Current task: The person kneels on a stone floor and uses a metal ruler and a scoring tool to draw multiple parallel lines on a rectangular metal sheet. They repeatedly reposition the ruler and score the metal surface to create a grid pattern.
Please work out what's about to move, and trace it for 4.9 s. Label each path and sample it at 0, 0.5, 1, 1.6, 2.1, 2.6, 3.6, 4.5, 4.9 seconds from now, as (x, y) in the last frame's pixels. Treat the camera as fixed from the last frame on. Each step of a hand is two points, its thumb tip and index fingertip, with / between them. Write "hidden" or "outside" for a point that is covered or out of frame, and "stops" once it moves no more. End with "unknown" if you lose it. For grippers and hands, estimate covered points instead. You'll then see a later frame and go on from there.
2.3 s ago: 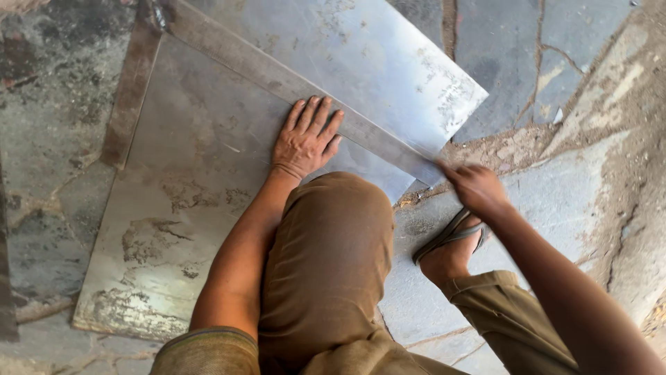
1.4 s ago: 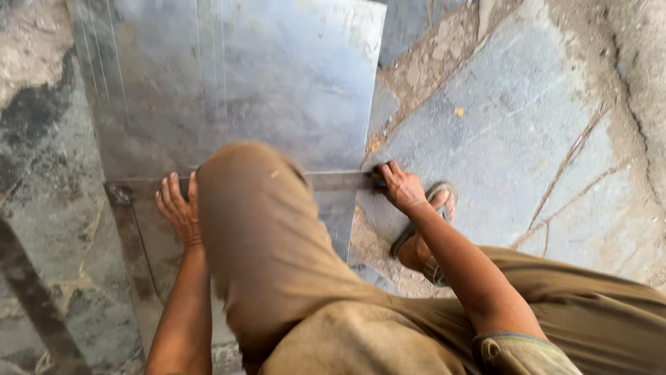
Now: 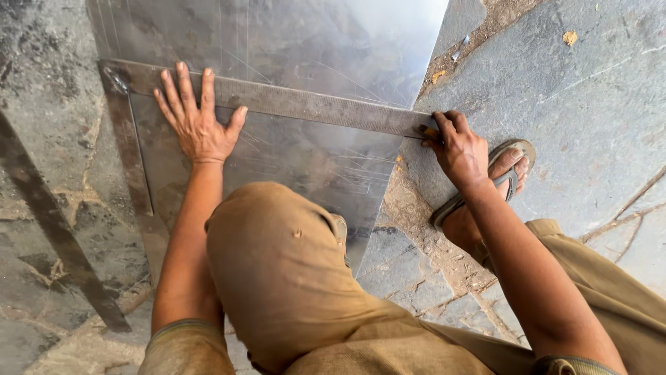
L-shaped metal ruler: (273, 101) (278, 96) (277, 96) (263, 97) (259, 96) (253, 88) (247, 92) (278, 138) (276, 163)
yellow and black scoring tool: (429, 132) (425, 125) (428, 120) (425, 121) (426, 122) (423, 117) (465, 102) (425, 159) (413, 190)
left hand: (245, 103)/(208, 65) (246, 103)/(206, 63) (244, 104)/(205, 63) (244, 105)/(201, 66) (244, 106)/(204, 66) (302, 126)/(286, 95) (295, 123)/(284, 93) (247, 146)/(221, 120) (251, 170)/(223, 148)
right hand: (426, 140)/(438, 111) (425, 137)/(437, 108) (425, 135)/(435, 107) (421, 135)/(431, 109) (421, 136)/(431, 110) (422, 134)/(431, 108) (469, 116)/(464, 98) (421, 172)/(433, 148) (413, 198)/(423, 176)

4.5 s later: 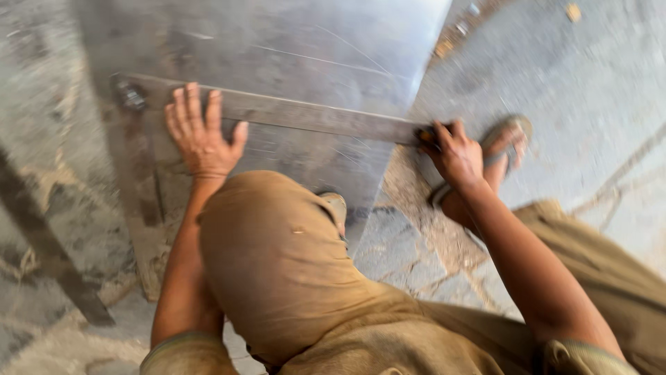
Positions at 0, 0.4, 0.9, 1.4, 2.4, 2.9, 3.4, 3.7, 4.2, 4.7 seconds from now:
L-shaped metal ruler: (276, 111) (274, 139) (256, 137) (271, 140) (283, 136) (277, 136) (276, 133) (273, 132) (267, 131) (267, 133)
yellow and black scoring tool: (427, 135) (413, 168) (412, 166) (408, 164) (412, 161) (405, 160) stops
left hand: (243, 121)/(214, 91) (246, 147)/(217, 122) (243, 148)/(214, 113) (243, 141)/(219, 110) stops
right hand: (422, 149)/(434, 124) (414, 176)/(424, 154) (409, 173)/(421, 162) (407, 168)/(424, 155) (409, 170)/(419, 145) (405, 167)/(414, 142) (403, 164)/(412, 140) (398, 165)/(409, 141) stops

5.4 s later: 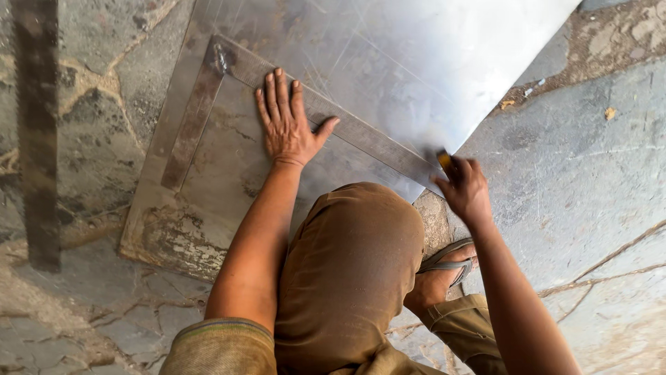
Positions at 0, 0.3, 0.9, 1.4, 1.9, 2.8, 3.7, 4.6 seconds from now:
L-shaped metal ruler: (323, 110) (318, 109) (314, 106) (334, 118) (329, 131) (332, 128) (330, 129) (322, 127)
yellow and black scoring tool: (446, 164) (370, 110) (336, 108) (460, 180) (434, 202) (435, 196) stops
left hand: (336, 117)/(291, 80) (337, 117)/(292, 78) (336, 117)/(293, 79) (338, 115)/(298, 76) (331, 137)/(303, 91) stops
right hand: (431, 176)/(446, 157) (374, 119)/(374, 108) (363, 116)/(345, 102) (459, 191)/(463, 173) (428, 208)/(444, 186) (430, 202)/(444, 181) stops

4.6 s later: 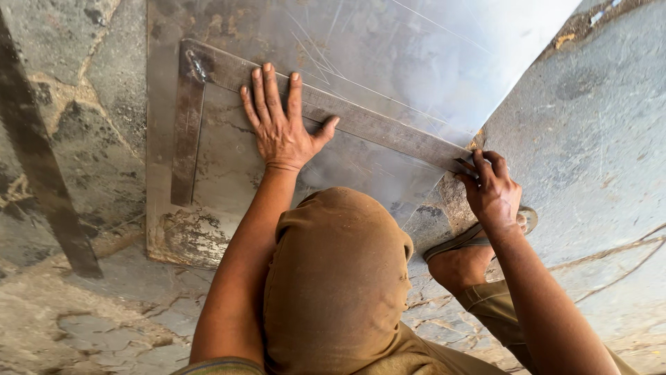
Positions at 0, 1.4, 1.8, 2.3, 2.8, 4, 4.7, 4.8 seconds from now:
L-shaped metal ruler: (329, 108) (347, 115) (339, 113) (332, 110) (317, 104) (339, 133) (339, 127) (341, 126)
yellow and black scoring tool: (467, 168) (464, 166) (462, 166) (462, 168) (371, 101) (456, 175) stops
left hand: (336, 116)/(292, 72) (334, 116)/(296, 71) (335, 116)/(295, 71) (337, 118)/(294, 72) (338, 120)/(292, 71) (332, 135)/(292, 90) (333, 136)/(300, 89) (334, 135)/(299, 87)
right hand: (458, 176)/(477, 152) (458, 174)/(479, 149) (454, 175)/(475, 150) (455, 175)/(475, 152) (380, 112)/(380, 99) (450, 184)/(469, 155) stops

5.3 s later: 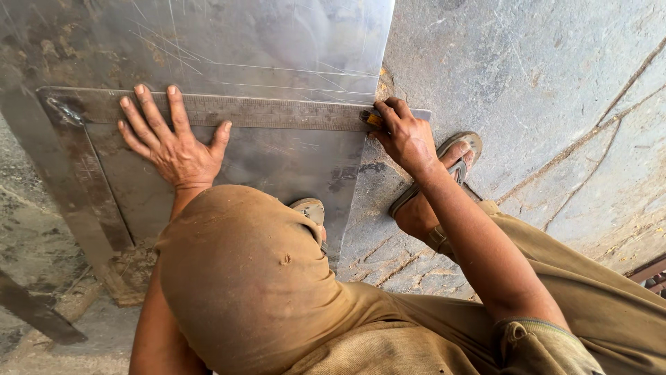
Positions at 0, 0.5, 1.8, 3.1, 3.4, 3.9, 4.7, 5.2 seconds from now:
L-shaped metal ruler: (234, 111) (232, 111) (222, 113) (200, 113) (202, 112) (221, 111) (236, 123) (237, 124)
yellow and black scoring tool: (373, 120) (372, 118) (367, 98) (204, 96) (230, 101) (381, 112) (373, 132) (374, 132)
left hand: (227, 122)/(170, 86) (228, 123)/(171, 88) (232, 126)/(171, 90) (228, 130)/(172, 87) (230, 129)/(174, 87) (227, 128)/(168, 90) (232, 134)/(177, 99) (234, 133)/(179, 101)
right hand: (372, 136)/(378, 101) (371, 134)/(377, 102) (363, 112)/(366, 89) (218, 103)/(199, 92) (264, 98)/(236, 89) (388, 129)/(392, 102) (373, 147)/(378, 115) (378, 144)/(381, 112)

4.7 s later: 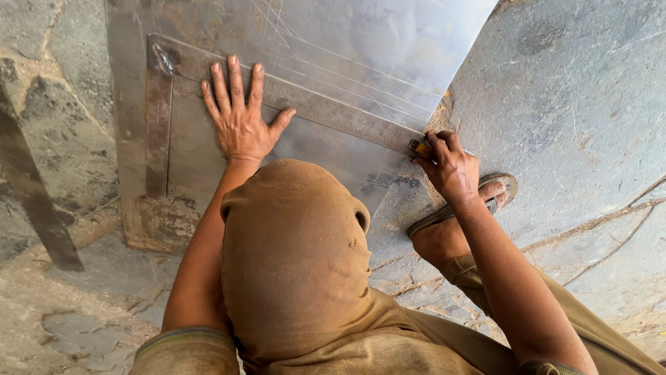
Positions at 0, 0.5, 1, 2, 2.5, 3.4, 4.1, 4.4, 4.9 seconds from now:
L-shaped metal ruler: (300, 102) (301, 102) (303, 101) (301, 103) (297, 101) (281, 97) (286, 98) (292, 97) (296, 110)
yellow and black scoring tool: (420, 148) (421, 148) (420, 145) (422, 146) (420, 151) (414, 112) (402, 127) (440, 136) (418, 149)
left hand: (294, 110)/(258, 64) (295, 110)/(259, 66) (295, 111)/(257, 65) (294, 114)/(257, 67) (294, 113)/(260, 67) (296, 114)/(245, 66) (297, 116)/(247, 67) (295, 114)/(248, 67) (290, 122)/(245, 77)
right hand: (416, 161)/(429, 133) (421, 160)/(434, 131) (420, 157)/(433, 128) (416, 157)/(431, 129) (421, 161)/(433, 128) (409, 132)/(417, 113) (422, 137)/(402, 114) (442, 148)/(444, 131) (416, 164)/(429, 137)

